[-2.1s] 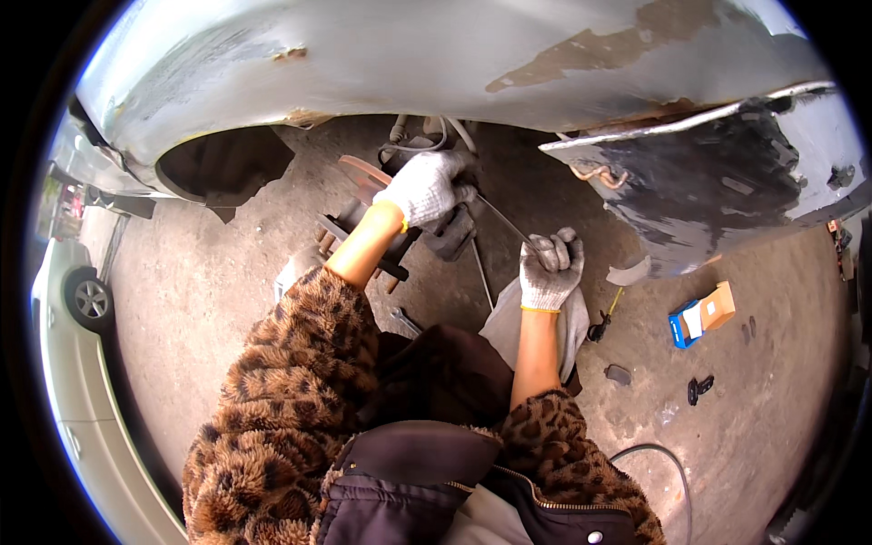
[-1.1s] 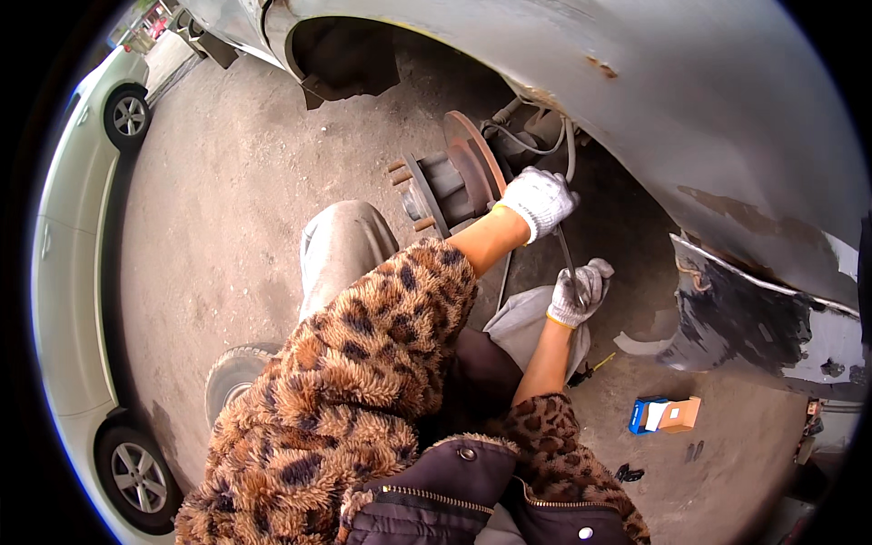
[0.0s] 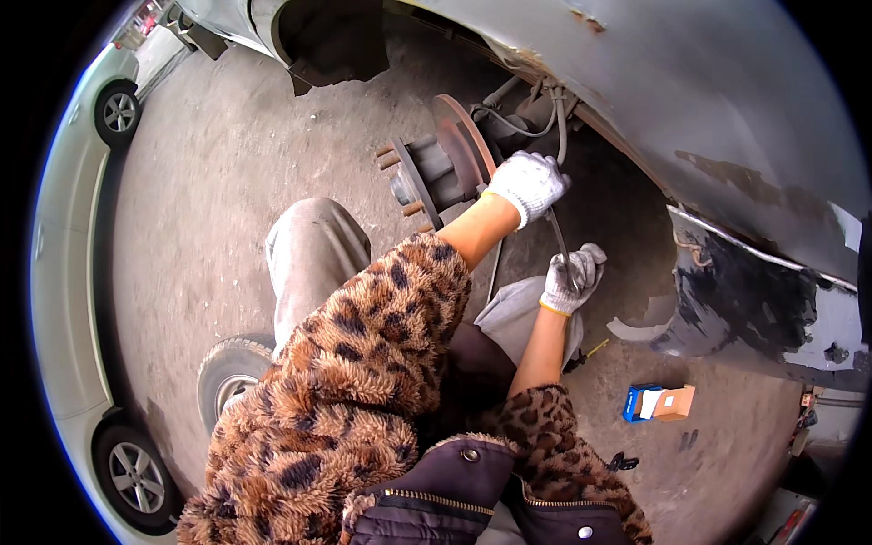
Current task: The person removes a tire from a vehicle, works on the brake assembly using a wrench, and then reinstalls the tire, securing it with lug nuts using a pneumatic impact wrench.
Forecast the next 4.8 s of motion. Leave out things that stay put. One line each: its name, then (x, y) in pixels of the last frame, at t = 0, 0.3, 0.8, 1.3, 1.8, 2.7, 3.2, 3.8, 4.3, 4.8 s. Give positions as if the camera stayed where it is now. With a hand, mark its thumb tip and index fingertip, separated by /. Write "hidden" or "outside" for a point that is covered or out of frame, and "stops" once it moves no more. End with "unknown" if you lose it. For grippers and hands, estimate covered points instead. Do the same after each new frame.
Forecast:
long steel combination wrench: (559, 237) (560, 237) (560, 240) (558, 237) (555, 225) (557, 227) (563, 239) (581, 248) (571, 244) (567, 240)
shorter steel combination wrench: (409, 273) (409, 273) (409, 273) (409, 273) (409, 273) (409, 273) (409, 273) (409, 273) (464, 297) (552, 335)
left hand: (558, 188)/(548, 175) (546, 186)/(552, 179) (562, 186)/(545, 175) (555, 187)/(549, 175) (539, 191)/(552, 174) (538, 189)/(554, 171) (555, 181)/(552, 174) (568, 193)/(562, 191) (570, 184)/(553, 179) (560, 182)/(555, 174)
right hand: (603, 257)/(604, 263) (605, 258)/(605, 263) (605, 259)/(602, 268) (616, 262)/(604, 271) (610, 252)/(601, 265) (609, 250)/(601, 263) (590, 262)/(582, 257) (427, 306)/(429, 307) (477, 293)/(481, 293) (546, 337)/(548, 316)

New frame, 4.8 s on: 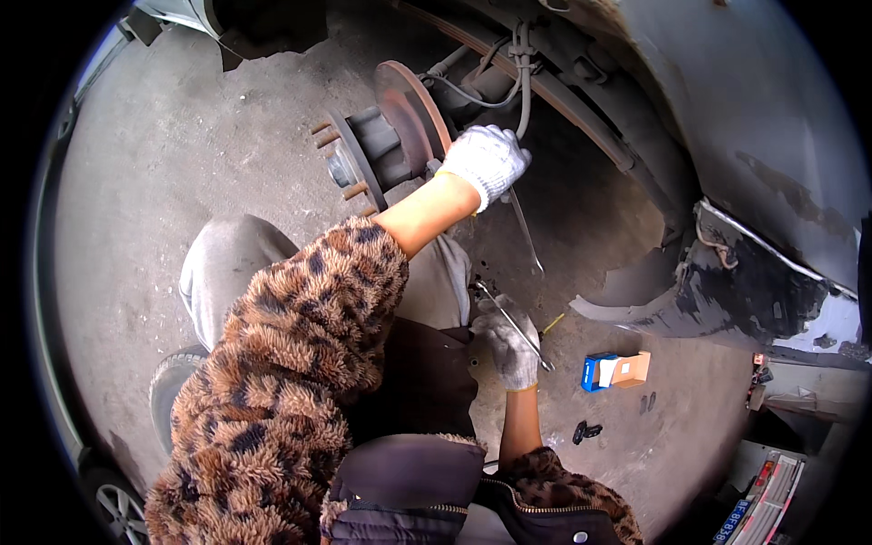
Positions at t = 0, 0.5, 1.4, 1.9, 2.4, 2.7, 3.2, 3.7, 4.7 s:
shorter steel combination wrench: (514, 326) (559, 352) (561, 306) (552, 307) (543, 295) (538, 298) (537, 314) (535, 304) (527, 299)
left hand: (514, 160)/(508, 151) (520, 156)/(502, 144) (502, 160)/(504, 152) (512, 157)/(505, 154) (508, 164)/(503, 159) (503, 179)/(502, 169) (504, 173)/(499, 167) (481, 184)/(491, 174) (486, 175)/(491, 164)
right hand: (502, 325)/(502, 302) (547, 343)/(544, 336) (545, 329)/(571, 294) (552, 299)/(527, 317) (556, 289)/(526, 304) (551, 295)/(522, 301) (544, 291)/(529, 291) (534, 308)/(524, 312) (528, 316)/(521, 339)

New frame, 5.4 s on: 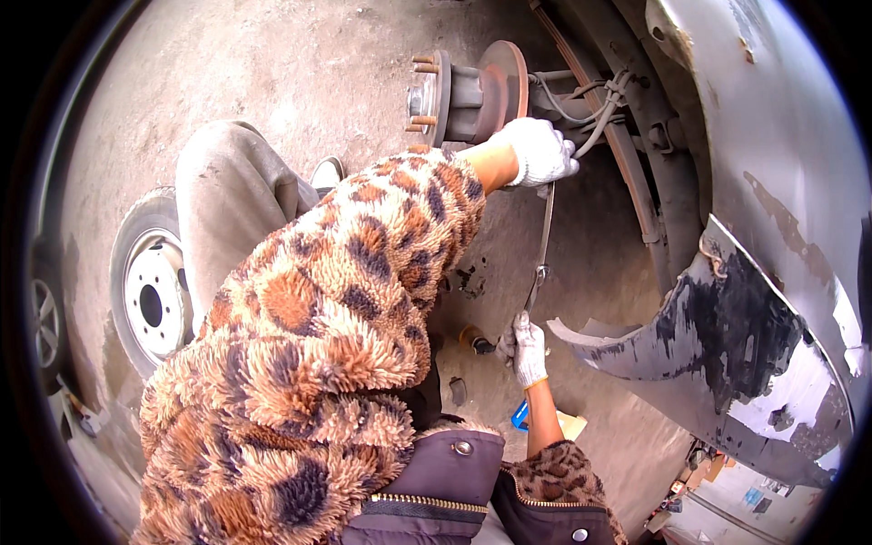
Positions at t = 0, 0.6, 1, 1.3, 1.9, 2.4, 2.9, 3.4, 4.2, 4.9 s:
long steel combination wrench: (548, 225) (548, 222) (549, 223) (551, 220) (549, 222) (566, 223) (522, 362) (439, 310) (423, 311) (392, 450)
shorter steel combination wrench: (531, 298) (532, 298) (534, 297) (536, 298) (515, 304) (506, 275) hidden hidden hidden hidden
long screwdriver: (482, 204) (482, 204) (482, 204) (482, 204) (482, 204) (482, 204) (482, 204) (482, 204) (459, 231) (400, 359)
left hand: (553, 164)/(557, 161) (553, 164)/(561, 159) (554, 168)/(560, 163) (558, 171)/(559, 165) (546, 180)/(558, 171) (590, 172)/(581, 154) (574, 176)/(566, 163) (569, 183)/(563, 170) (566, 173)/(566, 157) (558, 161)/(565, 138)
right hand: (522, 312)/(513, 337) (523, 311)/(515, 339) (525, 311)/(518, 339) (525, 312)/(519, 339) (540, 278)/(524, 277) (578, 270)/(566, 264) (589, 395)/(607, 403) (464, 269)/(473, 289) (420, 266)/(426, 267) (379, 413)/(393, 416)

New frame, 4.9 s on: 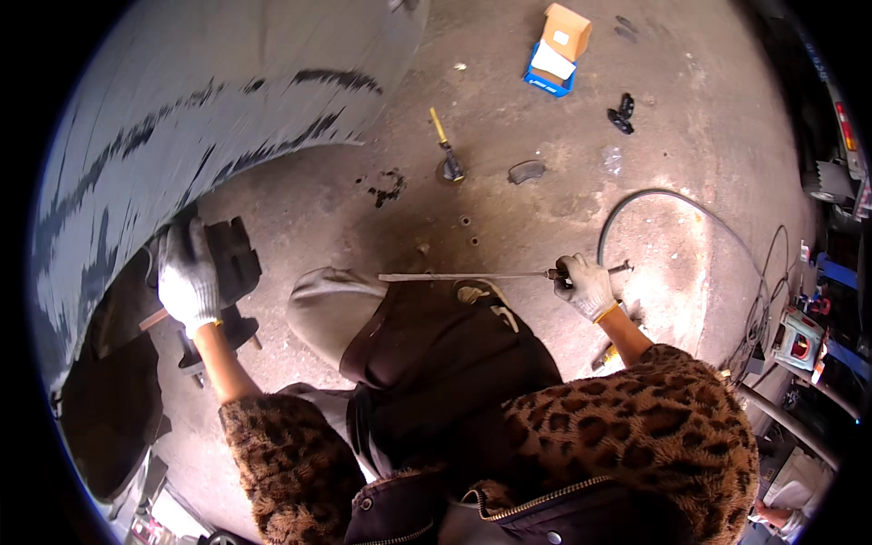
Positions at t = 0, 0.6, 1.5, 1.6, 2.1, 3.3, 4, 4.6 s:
long steel combination wrench: (599, 272) (559, 229) stops
long screwdriver: (484, 277) (563, 177) stops
bunch of lug nuts: (470, 232) (470, 232) (462, 234) (477, 233) (509, 232) stops
left hand: (194, 222)/(176, 220) (191, 223)/(175, 219) (189, 224)/(172, 224) (189, 225)/(172, 227) (199, 237)/(186, 240) (407, 463)/(417, 469) (547, 468)/(555, 453) (597, 491)/(600, 475)
right hand: (557, 281)/(561, 265) (515, 225)/(522, 204) (464, 248)/(458, 240) (475, 244)/(469, 235) (368, 236)/(364, 226) (183, 215)/(190, 187) (515, 470)/(518, 448) (469, 492)/(476, 473)

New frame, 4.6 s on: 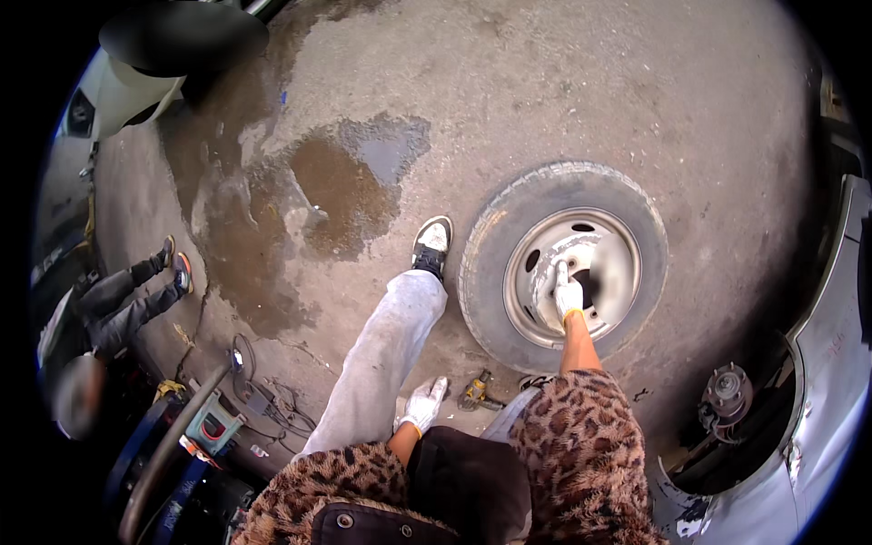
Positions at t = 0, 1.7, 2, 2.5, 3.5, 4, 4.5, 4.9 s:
tire on white steel rim: (570, 275) (623, 333) (631, 331) (696, 390) (705, 413) (689, 406) (685, 417) (717, 408)
left hand: (439, 375)/(444, 376) (407, 321)/(425, 329) (481, 322)/(495, 314) (635, 380)/(624, 364) (738, 416)/(732, 406) (739, 382)/(749, 363) (727, 411)/(729, 403) (762, 383)/(760, 372)
right hand: (556, 251)/(550, 267) (630, 390)/(629, 366) (662, 391)/(652, 372) (671, 447)/(682, 442) (619, 444)/(618, 442) (599, 443)/(592, 439) (596, 431)/(585, 424) (668, 433)/(654, 439)

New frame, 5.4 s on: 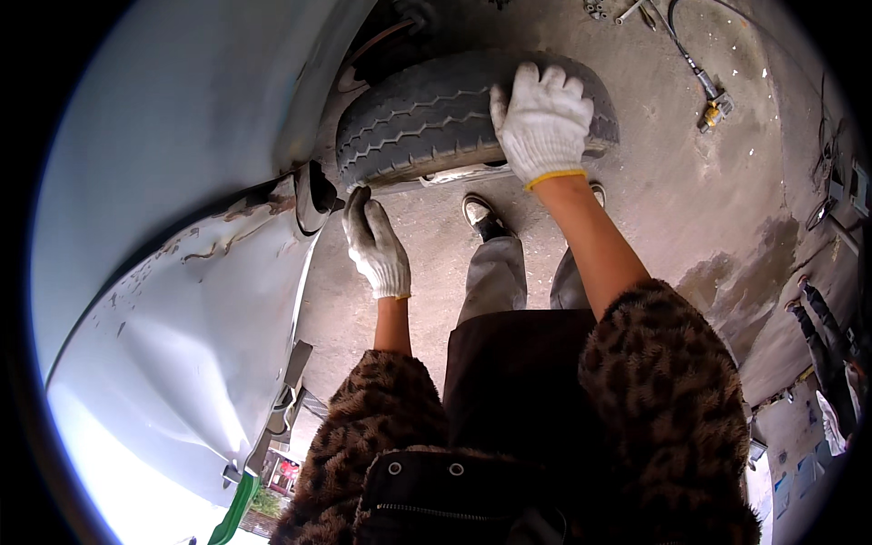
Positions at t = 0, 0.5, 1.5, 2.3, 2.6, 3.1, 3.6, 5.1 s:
tire on white steel rim: (474, 123) (459, 118) (456, 109) (456, 108) (442, 100) (452, 89) (455, 83) (450, 63)
left hand: (372, 205)/(365, 191) (432, 170)/(419, 156) (417, 135)/(425, 146) (407, 119)/(417, 136) (406, 103)/(412, 113) (421, 98)/(425, 111) (426, 98)/(430, 108) (416, 98)/(397, 102)
right hand: (502, 88)/(533, 84) (487, 40)/(510, 26) (508, 144)/(506, 147) (496, 140)/(498, 138) (477, 129)/(478, 129) (479, 121)/(479, 118) (484, 113)/(484, 110) (487, 94)/(484, 93)

